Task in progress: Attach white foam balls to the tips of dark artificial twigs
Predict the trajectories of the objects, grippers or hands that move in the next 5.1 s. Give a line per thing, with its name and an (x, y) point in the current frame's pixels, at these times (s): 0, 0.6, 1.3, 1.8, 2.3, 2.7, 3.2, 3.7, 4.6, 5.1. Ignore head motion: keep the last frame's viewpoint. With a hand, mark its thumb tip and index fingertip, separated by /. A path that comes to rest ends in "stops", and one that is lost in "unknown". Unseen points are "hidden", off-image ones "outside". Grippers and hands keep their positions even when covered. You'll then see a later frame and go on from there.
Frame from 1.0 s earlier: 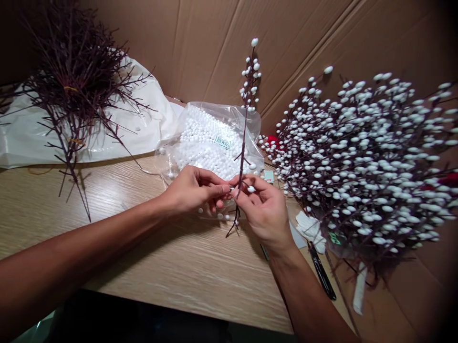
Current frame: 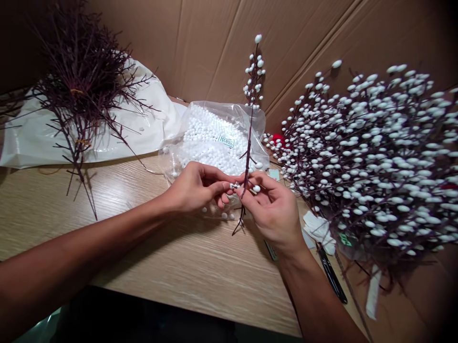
dark artificial twig: (247, 171) (242, 171) (236, 174) (234, 175) (235, 174) (234, 176) (238, 173) (238, 173) (231, 175) (231, 175)
left hand: (237, 186)/(244, 184) (235, 186)/(234, 193) (232, 188)/(232, 193) (229, 188)/(231, 196) (237, 189)/(231, 196) (235, 191)/(229, 198) (233, 191)/(232, 193) (233, 192)/(234, 194) (228, 192)/(231, 199) (228, 190)/(230, 199)
right hand: (234, 186)/(239, 183) (229, 189)/(234, 183) (227, 191)/(230, 185) (228, 191)/(230, 187) (224, 190)/(229, 185) (227, 191)/(229, 188) (228, 191)/(232, 185) (228, 190)/(234, 186) (229, 193)/(233, 196) (229, 194)/(233, 196)

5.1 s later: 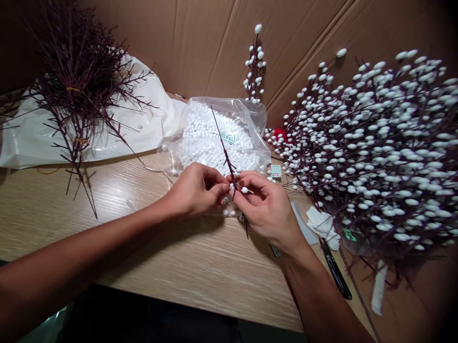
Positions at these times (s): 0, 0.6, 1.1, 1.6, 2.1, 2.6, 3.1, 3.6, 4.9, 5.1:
dark artificial twig: (231, 171) (237, 167) (237, 165) (232, 169) (229, 170) (230, 170) (228, 171) (233, 165) stops
left hand: (228, 187)/(231, 195) (229, 182)/(234, 185) (230, 184)/(234, 185) (230, 185)/(233, 188) (229, 185)/(232, 189) (228, 185)/(233, 187) (228, 185)/(232, 187) (230, 180)/(233, 182) stops

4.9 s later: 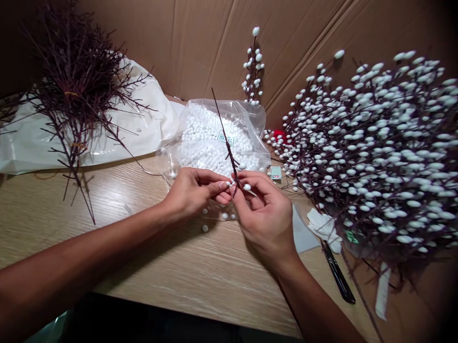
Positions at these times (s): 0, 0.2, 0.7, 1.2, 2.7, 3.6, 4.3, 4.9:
dark artificial twig: (233, 166) (234, 166) (231, 168) (235, 164) (230, 164) (227, 173) (235, 171) (253, 160)
white foam ball: (229, 184) (230, 184) (229, 184) (229, 183) (227, 184) (229, 184) (233, 182) (240, 187)
left hand: (232, 185)/(234, 184) (233, 184)/(234, 184) (233, 184)/(235, 185) (234, 183)/(237, 186) (232, 184)/(235, 188) (236, 187)/(234, 190) (244, 184)/(238, 187) (246, 188)/(239, 191)
right hand: (233, 188)/(234, 189) (233, 188)/(234, 188) (232, 190)/(232, 188) (233, 188)/(233, 183) (233, 188)/(233, 186) (239, 189)/(237, 189) (239, 185)/(237, 185) (245, 186)/(238, 177)

